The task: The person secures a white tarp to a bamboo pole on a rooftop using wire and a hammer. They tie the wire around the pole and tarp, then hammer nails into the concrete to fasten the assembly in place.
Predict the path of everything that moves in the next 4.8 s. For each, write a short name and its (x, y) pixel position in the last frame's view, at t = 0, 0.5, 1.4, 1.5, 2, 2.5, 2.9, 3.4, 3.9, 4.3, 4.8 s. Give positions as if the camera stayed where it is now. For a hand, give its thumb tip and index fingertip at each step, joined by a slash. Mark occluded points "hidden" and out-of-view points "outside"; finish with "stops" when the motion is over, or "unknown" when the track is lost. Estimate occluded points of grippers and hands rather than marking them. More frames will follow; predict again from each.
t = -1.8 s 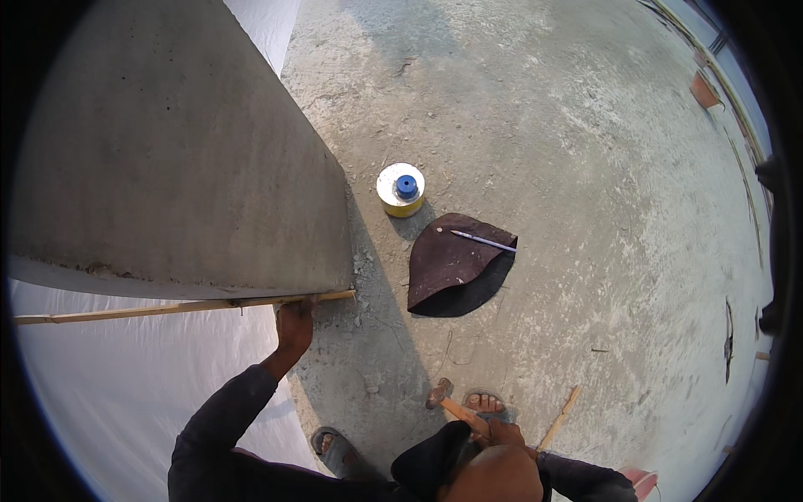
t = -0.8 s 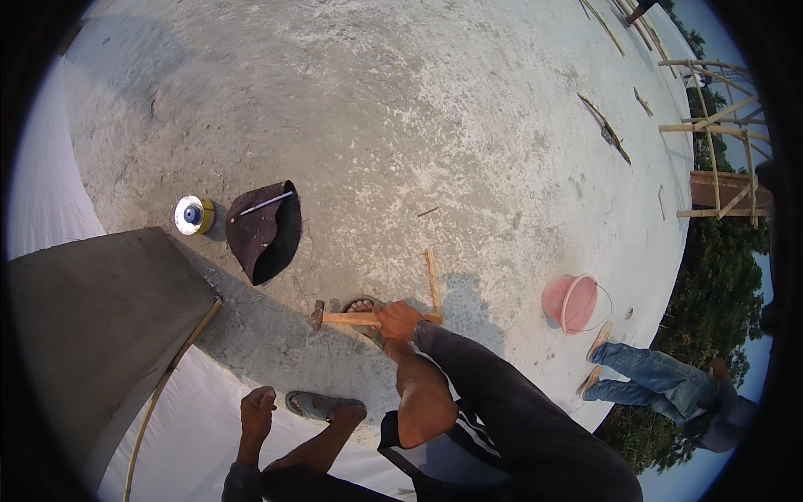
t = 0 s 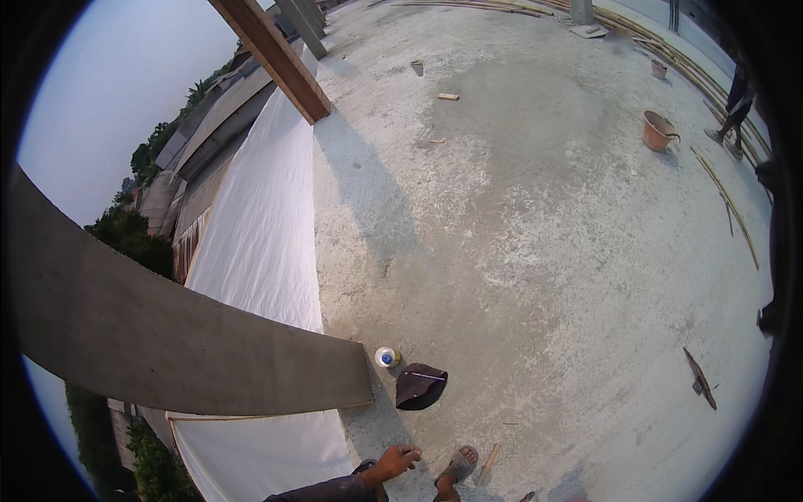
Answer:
hammer with wooden handle: (497, 474) (526, 486) (603, 455) (595, 460) (578, 409) (583, 417) (590, 409) stops
left hand: (415, 458)/(414, 463) (390, 430)/(389, 432) (630, 431)/(614, 444) (617, 430)/(604, 438) (587, 405)/(574, 405) (584, 417)/(575, 417) (590, 412)/(580, 410) stops
right hand: (502, 497)/outside outside (600, 460)/(582, 467) (604, 468)/(585, 471) outside outside/(569, 501) outside outside outside stops

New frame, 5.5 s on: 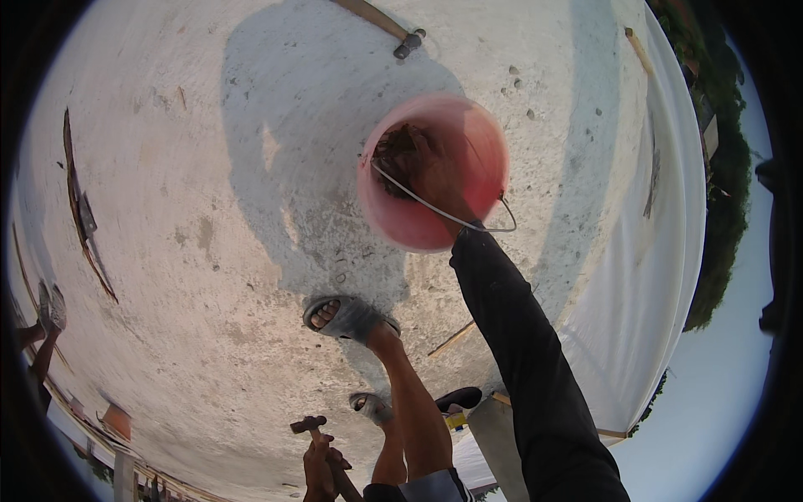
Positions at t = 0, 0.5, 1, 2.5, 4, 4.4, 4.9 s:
hammer with wooden handle: (331, 464) (332, 461) (336, 462) outside (521, 293) (528, 355) (498, 378)
small handful of nails: hidden hidden hidden (373, 478) hidden (530, 256) (521, 243)
left hand: (324, 443)/(332, 438) (325, 440)/(334, 438) (329, 442)/(335, 434) (343, 480)/(339, 467) (538, 274)/(542, 267) (536, 262)/(534, 253) (523, 247)/(531, 237)
right hand: (406, 164)/(409, 145) (415, 181)/(421, 177) (404, 154)/(405, 162) (371, 481)/(370, 475) (507, 319)/(502, 306) (512, 365)/(509, 358) (480, 393)/(478, 388)

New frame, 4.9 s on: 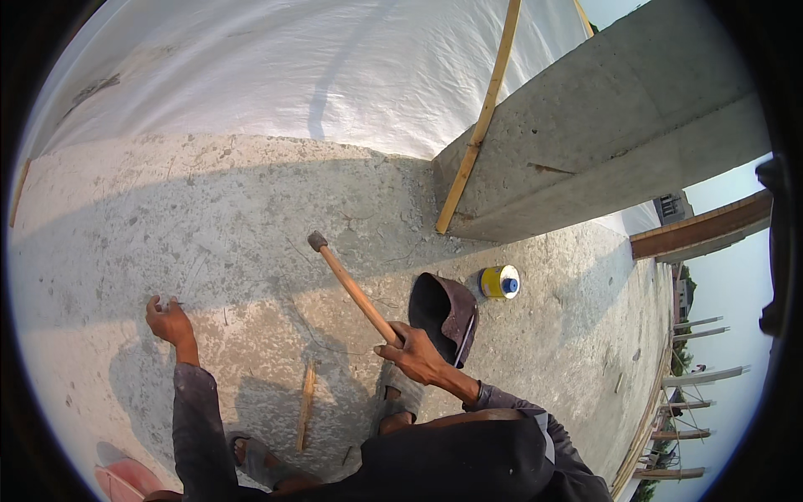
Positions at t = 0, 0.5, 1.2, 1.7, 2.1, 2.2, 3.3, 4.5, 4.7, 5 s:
hammer with wooden handle: (359, 295) (393, 305) (524, 232) (514, 206) (474, 192) (466, 195) (448, 193) (444, 187) (451, 200) (441, 192)
small handful of nails: (163, 305) hidden hidden (439, 211) (440, 211) (439, 211) hidden hidden hidden hidden
left hand: (166, 299)/(153, 295) (162, 294)/(149, 286) (437, 205)/(424, 193) (435, 207)/(430, 203) (435, 207)/(430, 203) (437, 208)/(428, 202) (440, 208)/(411, 204) (443, 225)/(416, 214) (443, 227)/(416, 212) (429, 229)/(408, 211)
right hand: (376, 350)/(384, 330) (431, 349)/(432, 326) (531, 295)/(537, 299) (537, 283)/(540, 260) (526, 246)/(511, 207) (520, 245)/(504, 206) (508, 226)/(477, 196) (500, 225)/(474, 195) (502, 229)/(478, 202) (498, 233)/(474, 201)

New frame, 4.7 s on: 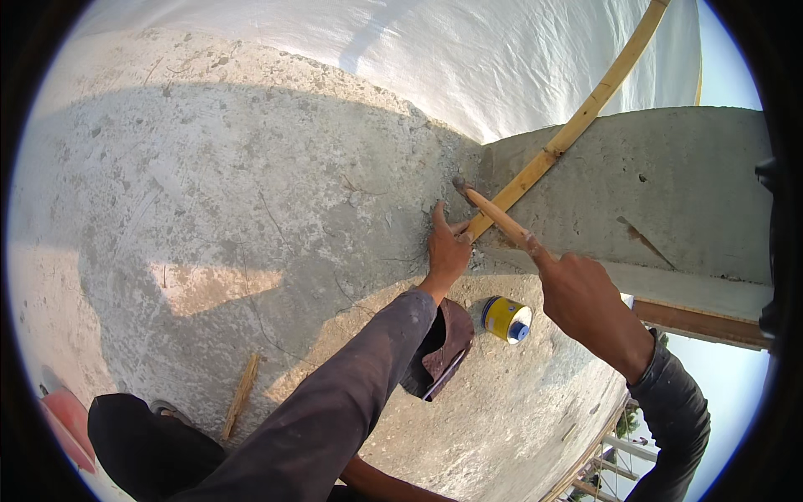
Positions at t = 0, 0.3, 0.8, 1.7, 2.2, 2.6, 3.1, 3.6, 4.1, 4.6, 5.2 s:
hammer with wooden handle: (504, 223) (496, 206) (492, 224) (347, 368) (361, 369) (299, 378) (283, 384) (283, 384) (283, 384) hidden hidden
pink plastic bucket: hidden hidden hidden hidden hidden (72, 429) (75, 383) stops
left hand: (469, 233)/(443, 202) (452, 231)/(433, 199) (318, 166)/(315, 145) (94, 449)/(94, 447) unknown
right hand: (550, 284)/(534, 235) (544, 286)/(530, 231) (536, 296)/(533, 245) (300, 400)/(315, 393) (329, 435)/(346, 431) (327, 407)/(344, 399) (355, 357)/(354, 342) (728, 376)/(692, 376) unknown

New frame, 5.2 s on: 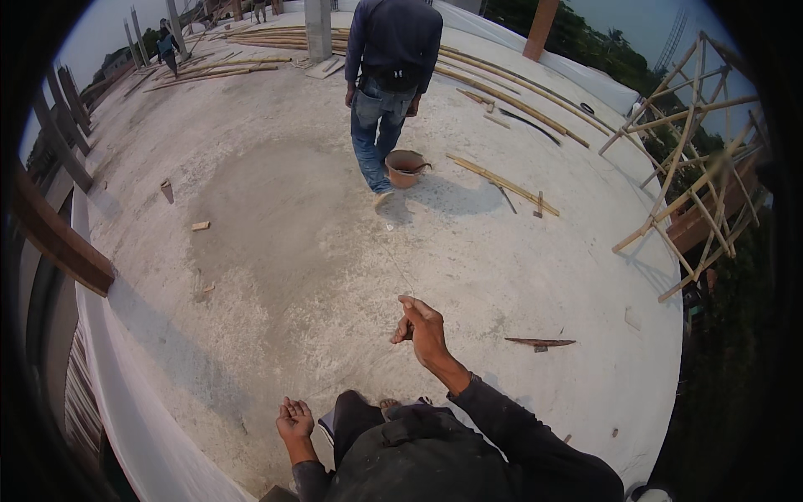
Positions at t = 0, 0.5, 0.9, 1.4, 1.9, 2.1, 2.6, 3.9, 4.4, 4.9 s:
split bamboo slat: (504, 182) (504, 182) (504, 182) (504, 182) (504, 182) (504, 182) (500, 180) (396, 132) (342, 115) (257, 70)
thin piece of wire: (405, 282) (557, 273) hidden hidden hidden hidden (499, 207) hidden hidden hidden
left hand: (277, 407)/(281, 398) (337, 278)/(338, 293) (367, 233)/(364, 240) (402, 204)/(401, 202) (466, 141)/(463, 143) (471, 156)/(470, 157) (474, 172)/(481, 172) (361, 146)/(357, 140) (353, 160)/(350, 162) (273, 123)/(268, 125)
right hand: (407, 304)/(398, 300) (550, 282)/(545, 281) (528, 212)/(526, 214) (511, 200)/(509, 205) (511, 211)/(512, 212) (506, 197)/(504, 202) (499, 201)/(496, 205) (427, 106)/(421, 115) (329, 83)/(323, 87) (249, 45)/(245, 51)

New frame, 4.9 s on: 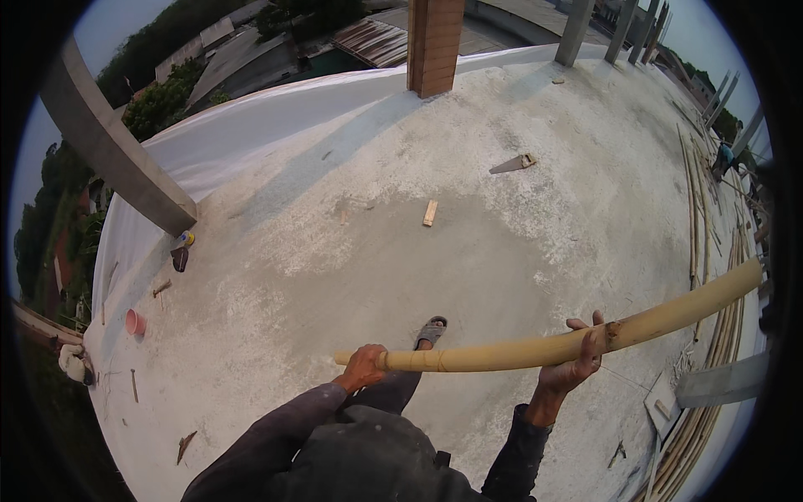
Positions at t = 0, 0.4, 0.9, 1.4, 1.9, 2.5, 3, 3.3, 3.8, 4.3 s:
split bamboo slat: (533, 353) (668, 212) (683, 126) (628, 96) (605, 85) (600, 57) (597, 57) (596, 51) (589, 44) (582, 43)
left hand: (388, 365)/(387, 356) (570, 243)/(565, 235) (562, 181)/(554, 178) (519, 135)/(517, 137) (576, 87)/(572, 89) (556, 77)/(555, 77) (558, 43)/(555, 44) (563, 49)/(560, 51) (558, 45)/(557, 47) (560, 30)/(559, 31)
right hand: (602, 335)/(600, 314) (683, 190)/(675, 191) (665, 138)/(663, 145) (628, 113)/(631, 116) (610, 94)/(613, 98) (601, 65)/(603, 68) (598, 60)/(600, 63) (597, 54)/(600, 58) (591, 46)/(594, 49) (587, 45)/(590, 48)

